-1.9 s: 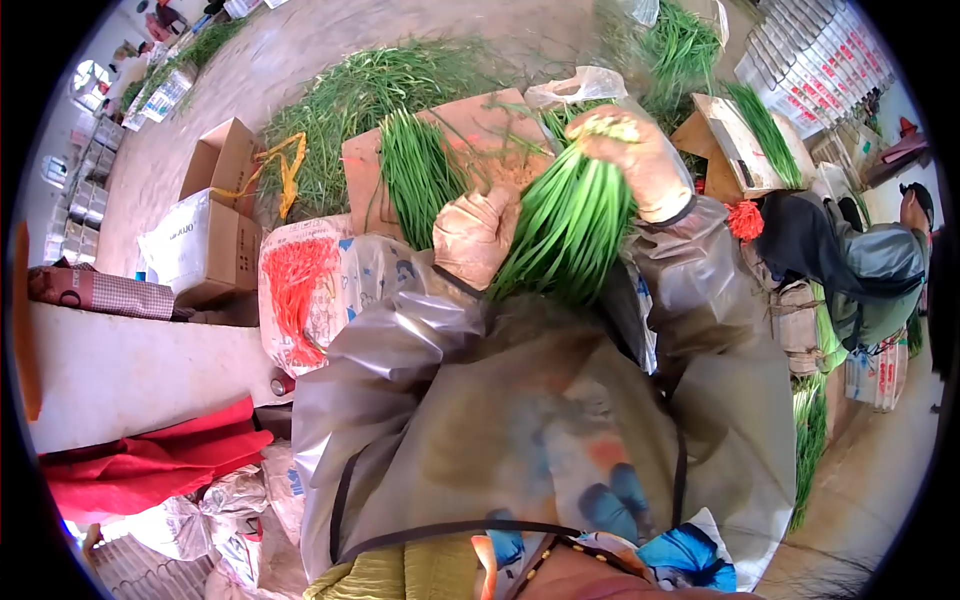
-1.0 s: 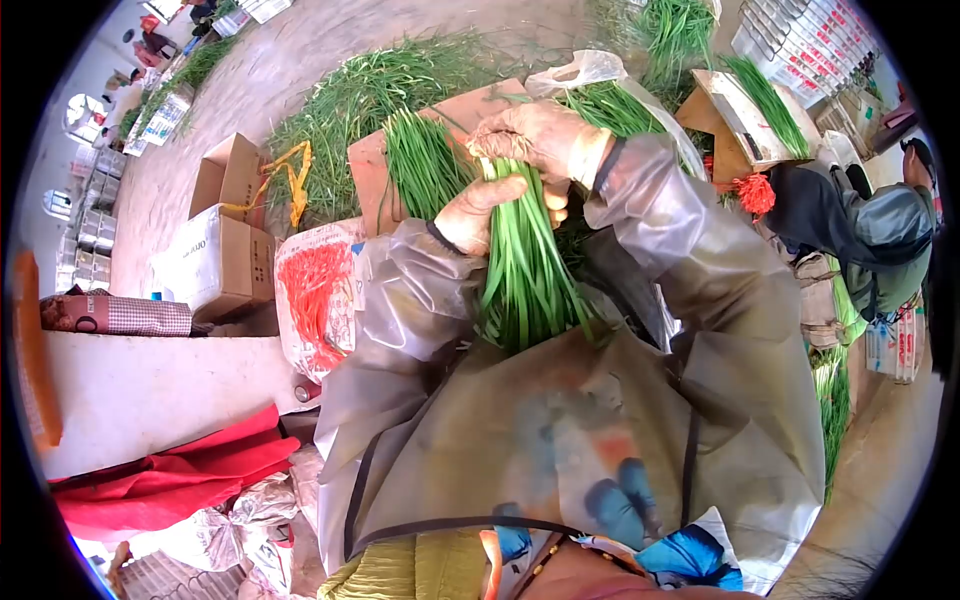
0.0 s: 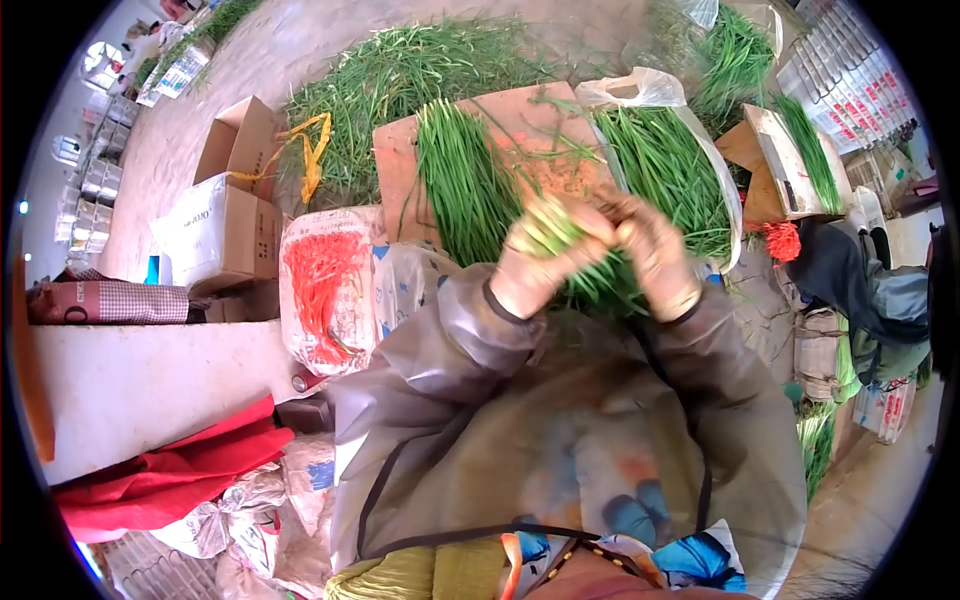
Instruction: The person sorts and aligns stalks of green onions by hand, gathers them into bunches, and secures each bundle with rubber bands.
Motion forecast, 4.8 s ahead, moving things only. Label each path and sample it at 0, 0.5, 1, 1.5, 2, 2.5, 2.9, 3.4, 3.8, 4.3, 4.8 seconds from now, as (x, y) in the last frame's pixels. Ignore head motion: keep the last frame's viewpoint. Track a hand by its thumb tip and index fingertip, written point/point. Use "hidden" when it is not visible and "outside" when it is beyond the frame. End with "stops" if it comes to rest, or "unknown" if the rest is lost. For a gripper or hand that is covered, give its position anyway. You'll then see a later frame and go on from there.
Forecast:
bunch of green onions: (578, 258) (497, 182) (468, 178) (456, 187) (455, 182) (452, 185) (452, 182) (456, 186) (459, 193) (468, 197) (456, 193)
red tie band: hidden (402, 159) (402, 159) (402, 159) (515, 145) (401, 150) (433, 123) (487, 138) (486, 135) (485, 145) (461, 132)
left hand: (592, 250)/(590, 232) (427, 144)/(415, 139) (457, 153)/(426, 147) (430, 172)/(431, 165) (413, 169)/(410, 167) (391, 146)/(393, 148) (446, 128)/(448, 118) (475, 133)/(473, 130) (471, 133)/(471, 127) (474, 136)/(477, 131) (451, 139)/(455, 135)
right hand: (610, 236)/(604, 193) (489, 161)/(504, 149) (460, 158)/(489, 129) (440, 177)/(470, 136) (438, 180)/(472, 135) (438, 181)/(472, 137) (440, 180)/(474, 137) (452, 172)/(473, 146) (480, 155)/(481, 149) (499, 147)/(500, 146) (468, 118)/(477, 120)

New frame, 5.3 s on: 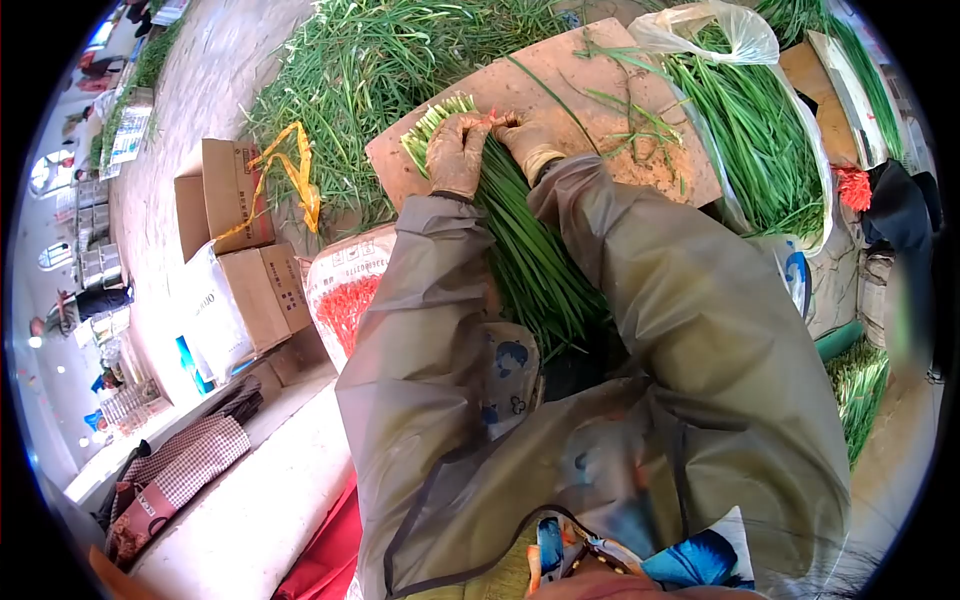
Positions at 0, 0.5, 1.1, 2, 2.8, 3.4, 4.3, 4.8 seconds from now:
bunch of green onions: (507, 219) (512, 223) (516, 218) (522, 213) (546, 201) (550, 197) (645, 262) (664, 166)
red tie band: (497, 120) (510, 123) (510, 121) (510, 121) (521, 128) (538, 119) (546, 114) (536, 194)
left hand: (488, 126)/(484, 127) (497, 131)/(493, 121) (501, 130)/(495, 120) (509, 125)/(499, 121) (553, 185)/(529, 136) (470, 152)/(469, 144) (609, 242)/(626, 191) (568, 182)/(612, 141)
right hand: (487, 128)/(490, 127) (507, 122)/(510, 123) (512, 121)/(511, 126) (518, 119)/(515, 123) (529, 76)/(527, 80) (558, 59)/(555, 65) (638, 259)/(603, 144) (565, 161)/(572, 121)

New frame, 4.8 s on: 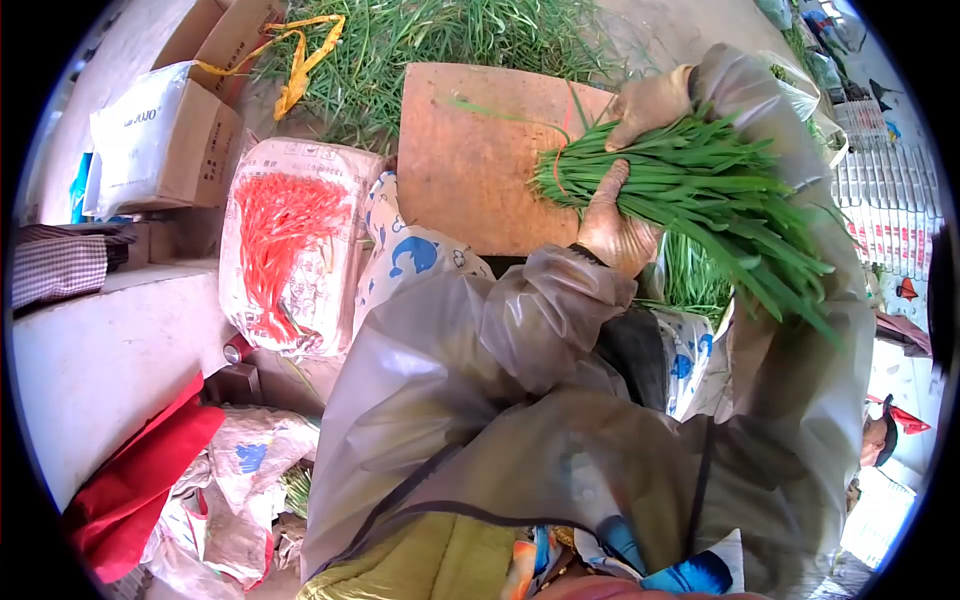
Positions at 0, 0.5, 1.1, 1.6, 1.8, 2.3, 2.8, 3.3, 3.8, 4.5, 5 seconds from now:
bunch of green onions: (675, 187) (615, 193) (531, 214) (563, 206) (549, 199) (496, 202) (662, 187) (695, 323) (662, 361) (377, 508) (294, 531)
red tie band: (558, 168) (547, 101) (591, 212) (579, 215) (594, 227) (546, 255) (471, 300) (624, 401) (616, 410) (431, 459) hidden
left hand: (618, 160)/(653, 156) (628, 209)/(621, 179) (351, 200)/(352, 173) (550, 222)/(566, 159) (570, 241)/(602, 170) (559, 207)/(557, 176) (618, 183)/(644, 172) (642, 406)/(638, 321) (638, 363)/(653, 326) (337, 521)/(345, 473) (306, 531)/(284, 526)
right hand: (616, 150)/(621, 135) (620, 195)/(614, 152) (592, 276)/(584, 280) (577, 266)/(578, 269) (599, 263)/(592, 265) (595, 132)/(594, 130) (624, 337)/(586, 350) (705, 344)/(708, 302) (710, 382)/(718, 325) (456, 522)/(409, 475) (519, 128)/(514, 102)

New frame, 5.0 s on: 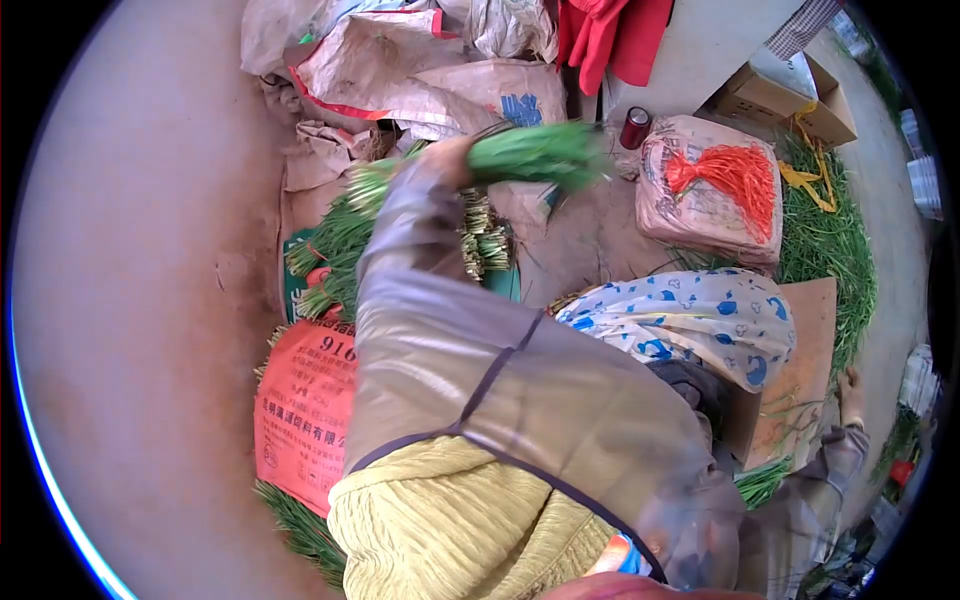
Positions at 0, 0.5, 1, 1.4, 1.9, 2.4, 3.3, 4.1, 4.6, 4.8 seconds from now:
bunch of green onions: (487, 159) (437, 183) hidden hidden hidden hidden hidden hidden hidden hidden
red tie band: hidden hidden hidden hidden (775, 185) (846, 343) (794, 380) stops
left hand: (472, 174)/(474, 144) (477, 169)/(483, 164) (757, 249)/(754, 237) (774, 260)/(770, 248) (819, 205)/(815, 206) (856, 358)/(858, 355) (776, 450)/(781, 446) (754, 513)/(759, 491) (756, 486)/(757, 485) (738, 515)/(764, 489)
right hand: (842, 374)/(845, 367) (794, 428)/(795, 426) (746, 424)/(750, 417) (755, 416)/(758, 410) (806, 430)/(805, 437) (720, 464)/(720, 460) (739, 480)/(750, 485) (726, 509)/(742, 512) (769, 488)/(770, 494) (768, 494)/(767, 493)

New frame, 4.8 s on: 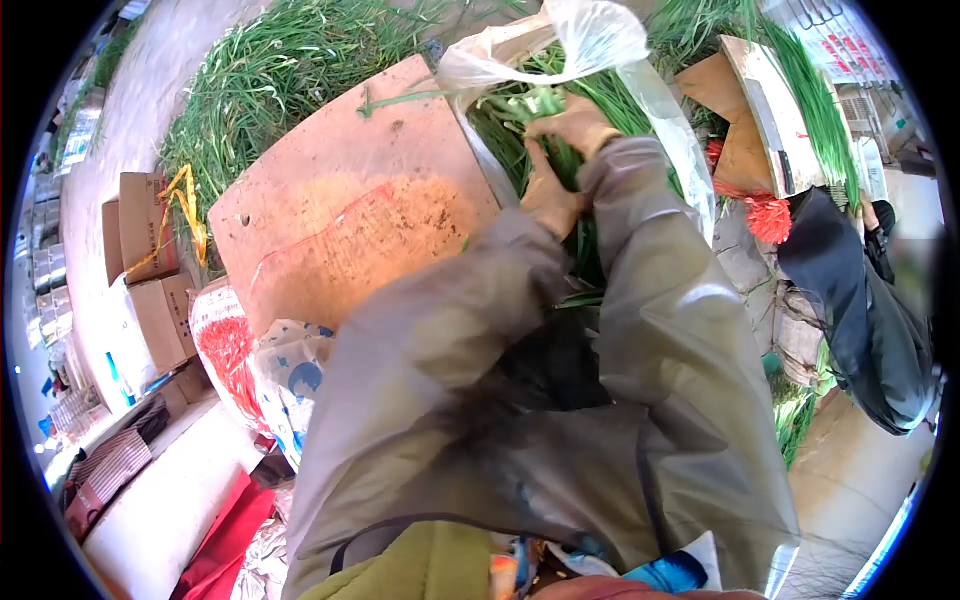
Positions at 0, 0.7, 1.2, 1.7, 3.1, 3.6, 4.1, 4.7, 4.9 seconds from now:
handful of green onion stalks: (558, 150) (663, 223) (802, 309) (499, 393) (306, 462) (321, 474) (363, 490) (379, 492) (385, 471)
left hand: (587, 191)/(521, 143) (629, 200)/(653, 174) (519, 215)/(534, 154) (487, 402)/(537, 383) (336, 545)/(325, 508) (338, 560)/(335, 526) (380, 559)/(372, 526) (394, 549)/(376, 505) (394, 542)/(345, 495)
right hand: (527, 131)/(536, 108) (680, 180)/(687, 150) (917, 338)/(922, 277) (583, 355)/(600, 287) (325, 477)/(311, 468) (352, 490)/(356, 435) (460, 419)/(464, 402) (380, 521)/(383, 501) (413, 471)/(425, 454)

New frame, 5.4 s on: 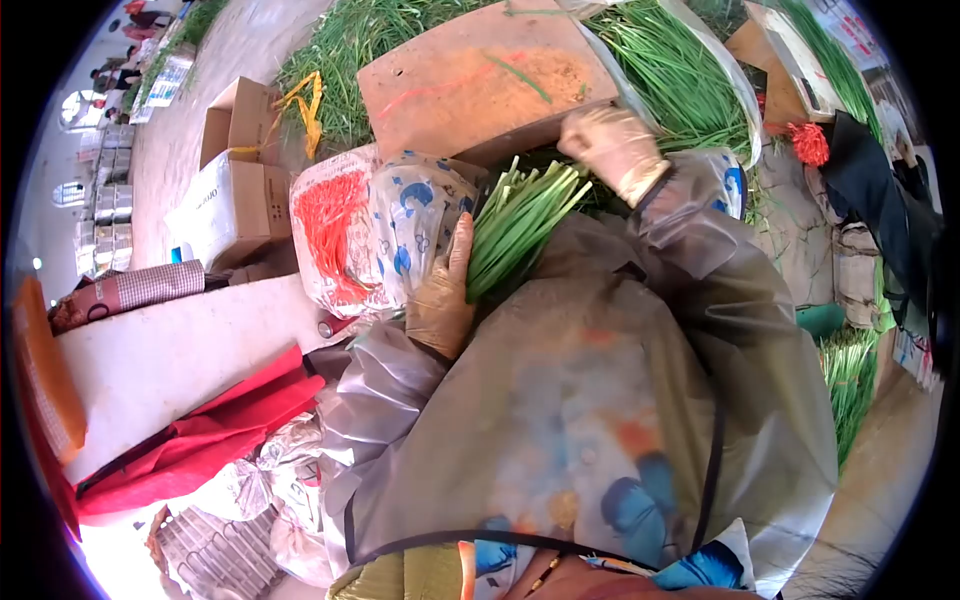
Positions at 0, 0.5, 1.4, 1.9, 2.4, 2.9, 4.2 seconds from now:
handful of green onion stalks: (510, 232) (485, 236) (488, 239) (479, 246) (470, 241) (489, 233) (497, 203)
left hand: (472, 288)/(459, 219) (438, 289)/(436, 225) (430, 284)/(438, 226) (439, 296)/(429, 233) (452, 317)/(455, 266) (453, 282)/(486, 255) (492, 293)/(512, 249)
right hand: (568, 143)/(577, 139) (598, 153)/(608, 147) (571, 191)/(568, 173) (627, 153)/(624, 143) (593, 117)/(595, 121) (606, 90)/(600, 92) (549, 113)/(547, 107)

